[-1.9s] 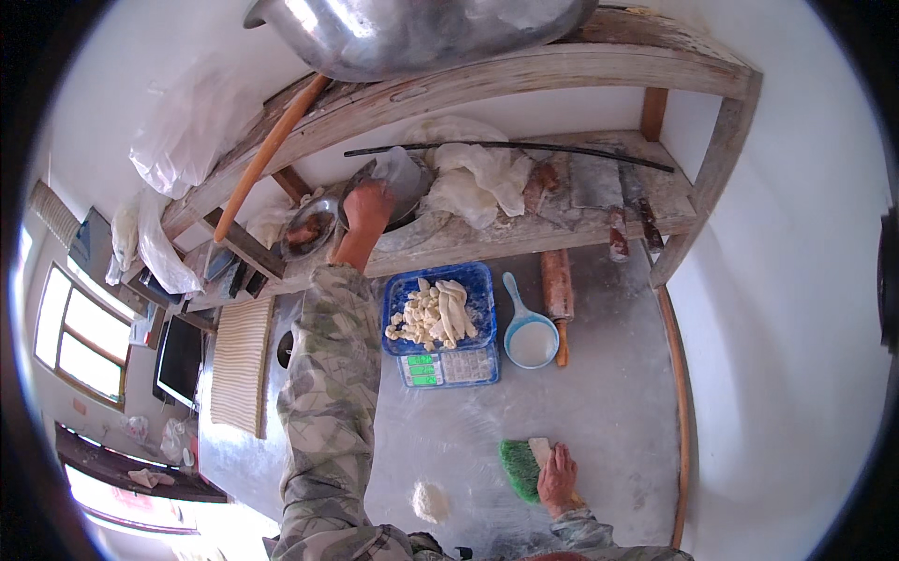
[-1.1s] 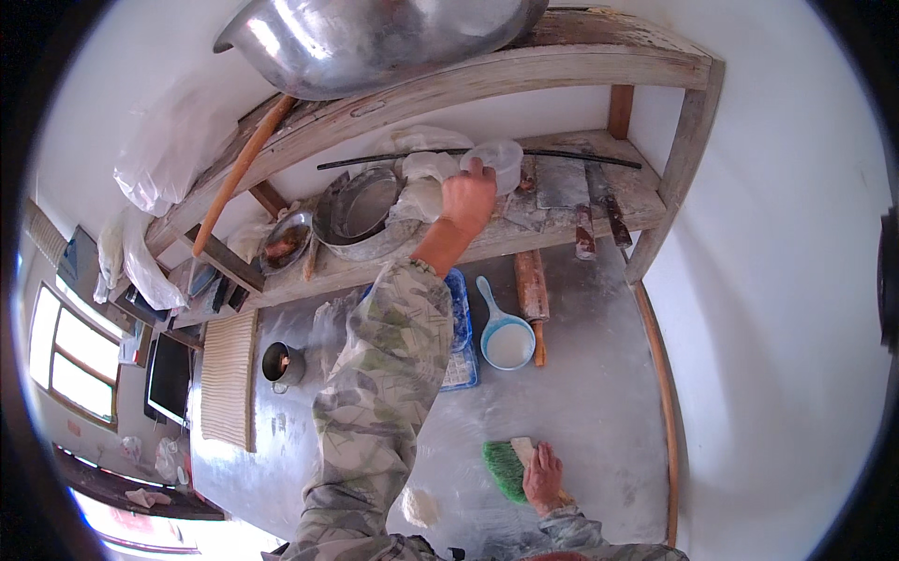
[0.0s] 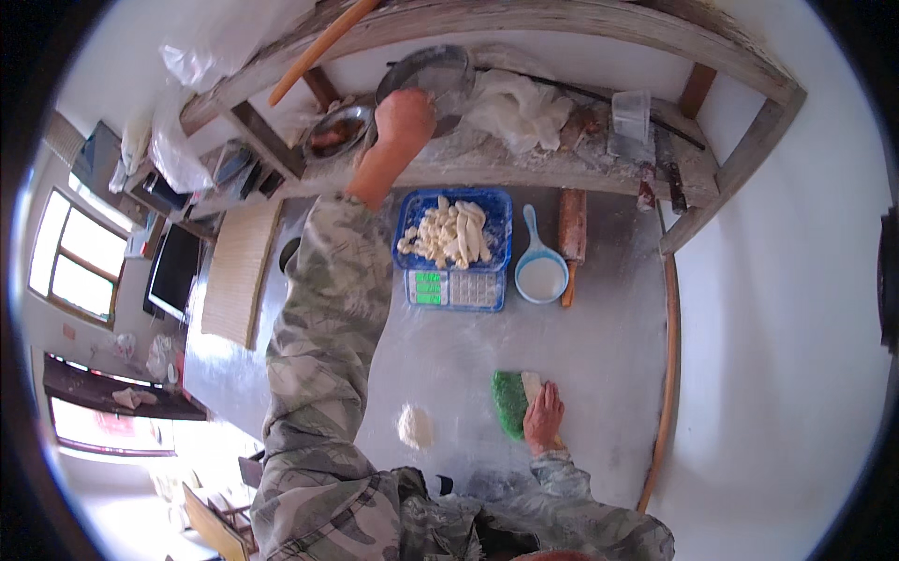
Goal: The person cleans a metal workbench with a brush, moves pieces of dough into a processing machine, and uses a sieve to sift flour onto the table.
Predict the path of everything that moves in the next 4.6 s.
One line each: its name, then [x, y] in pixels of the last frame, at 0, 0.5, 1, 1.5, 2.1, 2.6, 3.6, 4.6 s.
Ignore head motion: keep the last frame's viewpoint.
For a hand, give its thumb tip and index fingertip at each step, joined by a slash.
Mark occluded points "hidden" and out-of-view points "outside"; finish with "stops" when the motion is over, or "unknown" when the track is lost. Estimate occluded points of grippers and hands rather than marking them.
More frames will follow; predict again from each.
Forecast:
clear plastic tub: [631, 123] [631, 123] [631, 123] [631, 123] [631, 123] [631, 123] [631, 123] [542, 272]
small round metal sieve: [426, 90] [327, 366] [343, 400] [342, 402] stops
metal scraper with wooden handle: [584, 140] [584, 140] [584, 140] [585, 145] [587, 153] [447, 421] [404, 467] [398, 469]
green-bristled wooden hand brush: [517, 401] [517, 401] [517, 401] [517, 401] [517, 401] [517, 401] [533, 392] [523, 400]
left hand: [432, 107]/[424, 107] [341, 395]/[343, 394] [357, 425]/[358, 423] [356, 436]/[352, 431] [357, 435]/[352, 428] [396, 449]/[403, 445] [401, 486]/[407, 488] [391, 484]/[393, 492]
right hand: [536, 402]/[545, 386] [549, 403]/[555, 390] [604, 196]/[612, 189] [599, 126]/[602, 119] [633, 194]/[637, 180] [489, 455]/[488, 445] [551, 425]/[564, 420] [564, 280]/[560, 274]

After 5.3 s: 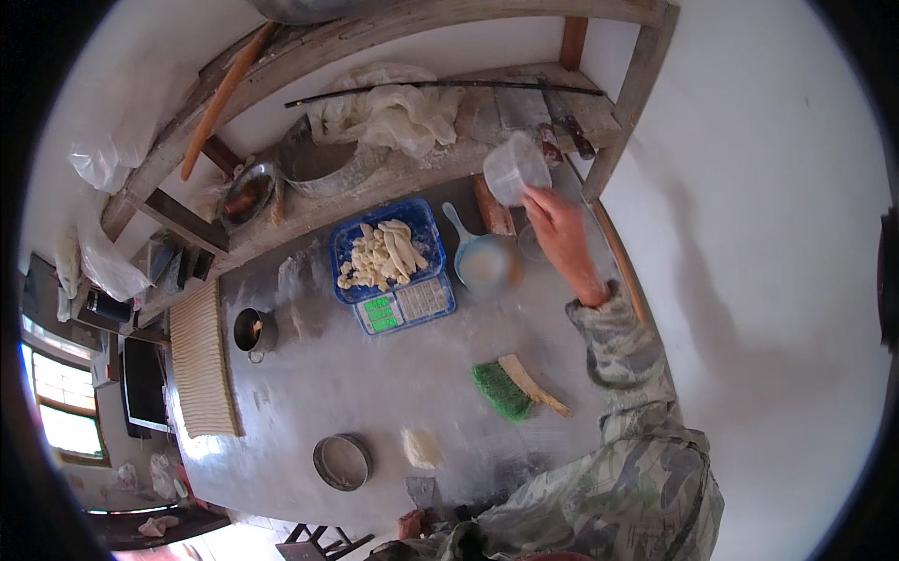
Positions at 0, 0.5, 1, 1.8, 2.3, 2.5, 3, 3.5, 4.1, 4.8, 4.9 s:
clear plastic tub: [515, 171] [488, 105] [488, 105] [488, 105] [488, 105] [488, 105] [488, 105] [488, 105] [479, 96] [519, 87] [525, 91]
clear round plastic lid: [535, 243] [535, 243] [535, 243] [547, 240] [543, 230] [539, 223] [514, 112] [492, 96] [481, 86] [527, 71] [529, 79]
left hand: [424, 511]/[429, 513] [424, 515]/[429, 519] [421, 508]/[428, 509] [422, 515]/[427, 515] [432, 514]/[436, 512] [426, 508]/[431, 508] [426, 488]/[431, 488] [421, 473]/[427, 473] [417, 465]/[423, 466] [412, 454]/[418, 456] [411, 452]/[417, 454]
right hand: [529, 202]/[525, 191] [501, 176]/[496, 164] [545, 264]/[544, 260] [538, 261]/[544, 247] [570, 233]/[568, 232] [574, 229]/[566, 227] [557, 124]/[549, 123] [516, 105]/[529, 92] [470, 115]/[484, 84] [531, 94]/[529, 85] [545, 93]/[543, 85]

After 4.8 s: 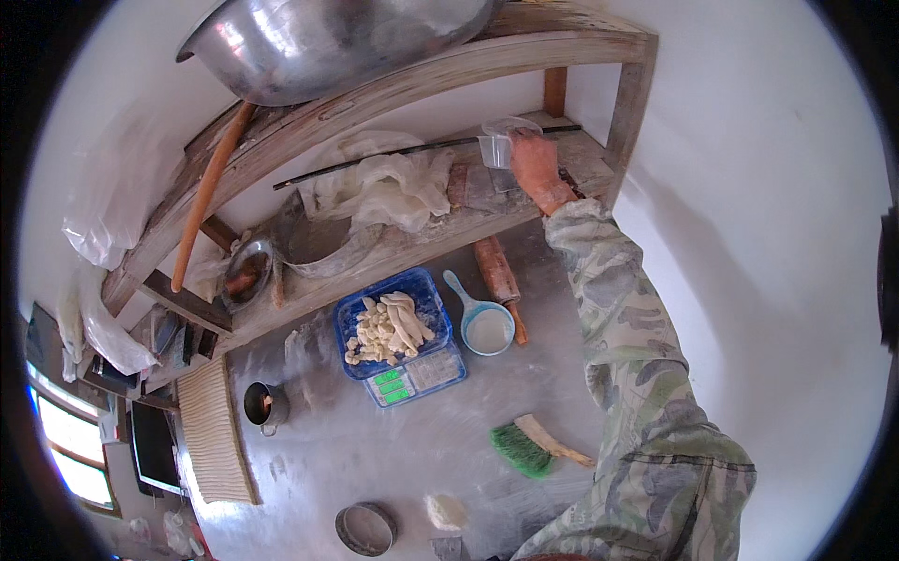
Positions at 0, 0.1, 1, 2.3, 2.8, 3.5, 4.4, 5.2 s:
clear plastic tub: [504, 146] [510, 149] [518, 158] hidden hidden hidden hidden hidden
metal scraper with wooden handle: [448, 550] [447, 548] [454, 548] [445, 529] [425, 537] [357, 540] [428, 529] [430, 523]
green-bristled wooden hand brush: [530, 445] [530, 445] [530, 445] [438, 513] [453, 499] [435, 502] [467, 504] [432, 506]
left hand: [435, 517]/[441, 519] [434, 516]/[440, 517] outside [450, 535]/[455, 541] [427, 547]/[435, 551] [362, 557]/[364, 556] [421, 543]/[425, 548] [431, 540]/[437, 543]
right hand: [517, 152]/[513, 143] [530, 150]/[527, 141] [562, 424]/[567, 401] [492, 525]/[484, 520] [496, 524]/[494, 517] [486, 522]/[477, 514] [485, 541]/[486, 534] [473, 531]/[468, 523]

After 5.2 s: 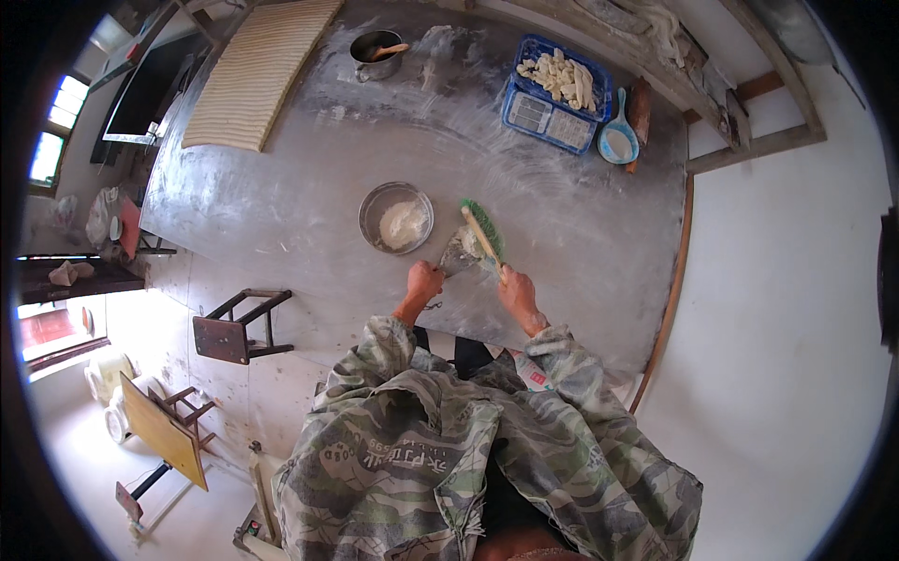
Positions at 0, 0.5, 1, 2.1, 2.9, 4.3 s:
metal scraper with wooden handle: [454, 254] [453, 256] [389, 233] [436, 283] [439, 279] [453, 263]
green-bristled wooden hand brush: [482, 233] [485, 237] [502, 249] [490, 207] [521, 242] [505, 251]
left hand: [441, 273]/[441, 281] [443, 274]/[445, 280] [386, 253]/[386, 253] [422, 299]/[423, 303] [425, 292]/[424, 299] [437, 280]/[440, 284]
right hand: [502, 280]/[502, 269] [512, 289]/[508, 279] [520, 297]/[518, 290] [529, 248]/[527, 240] [546, 293]/[545, 283] [522, 304]/[520, 300]

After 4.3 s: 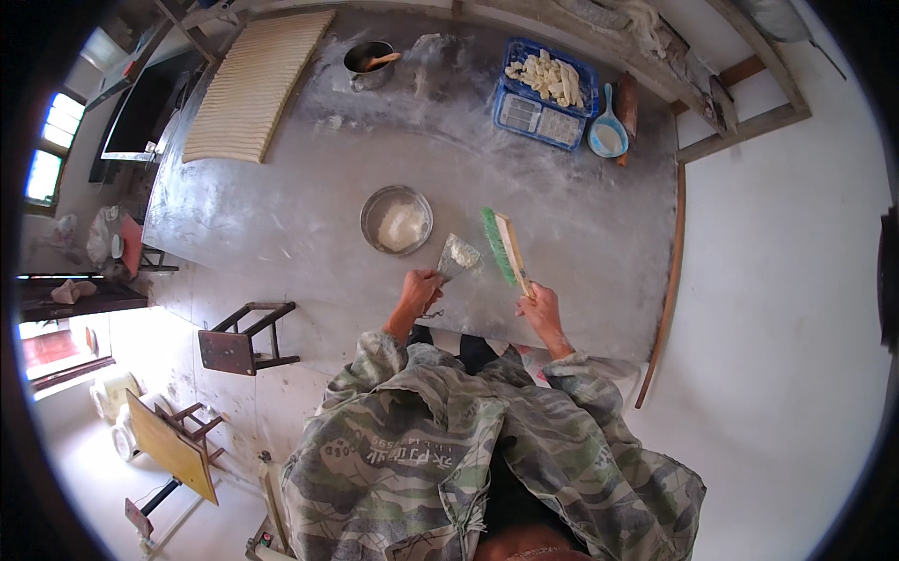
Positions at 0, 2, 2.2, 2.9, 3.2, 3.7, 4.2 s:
metal scraper with wooden handle: [454, 261] [456, 265] [396, 227] [534, 249] [581, 266] stops
green-bristled wooden hand brush: [504, 247] [500, 245] [529, 240] [612, 247] stops
left hand: [439, 279]/[442, 283] [445, 286]/[448, 289] [389, 255]/[387, 251] [524, 264]/[523, 264] [543, 264]/[546, 263] [364, 280]/[370, 280] [312, 309]/[318, 308]
right hand: [524, 297]/[522, 293] [537, 292]/[533, 289] [550, 290]/[546, 283] [616, 274]/[611, 274] [628, 287]/[626, 287] [480, 251]/[481, 248] [435, 230]/[437, 232]

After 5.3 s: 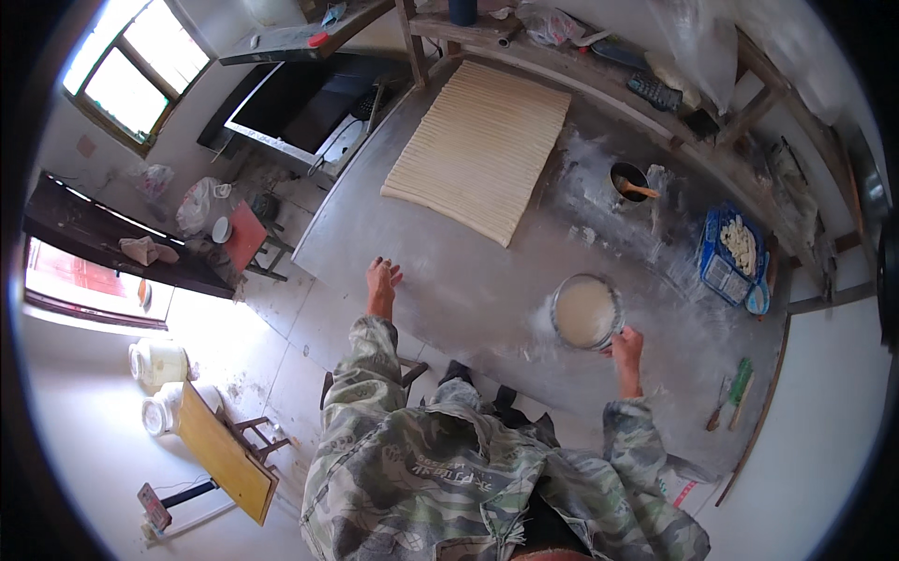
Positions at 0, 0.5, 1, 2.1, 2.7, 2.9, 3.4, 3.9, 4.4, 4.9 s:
small round metal sieve: [586, 311] [531, 304] [565, 249] [701, 288] [669, 380] [642, 384] [659, 409] [719, 388] [702, 395] [687, 388]
green-bristled wooden hand brush: [740, 384] [740, 384] [740, 384] [740, 384] [740, 384] [740, 384] [740, 384] [740, 384] [740, 384] [750, 367]
left hand: [389, 260]/[382, 256] [395, 191]/[396, 187] [390, 210]/[391, 209] [461, 305]/[462, 304] [469, 318]/[471, 318] [470, 316]/[473, 316] [533, 328]/[533, 325] [660, 400]/[651, 394] [682, 397]/[677, 398] [675, 407]/[671, 404]
right hand: [617, 337]/[612, 332] [558, 341]/[552, 337] [597, 288]/[591, 290] [712, 321]/[709, 318] [672, 409]/[667, 409] [643, 415]/[638, 415] [663, 435]/[658, 435] [713, 408]/[709, 410] [722, 424]/[724, 425] [744, 401]/[743, 407]

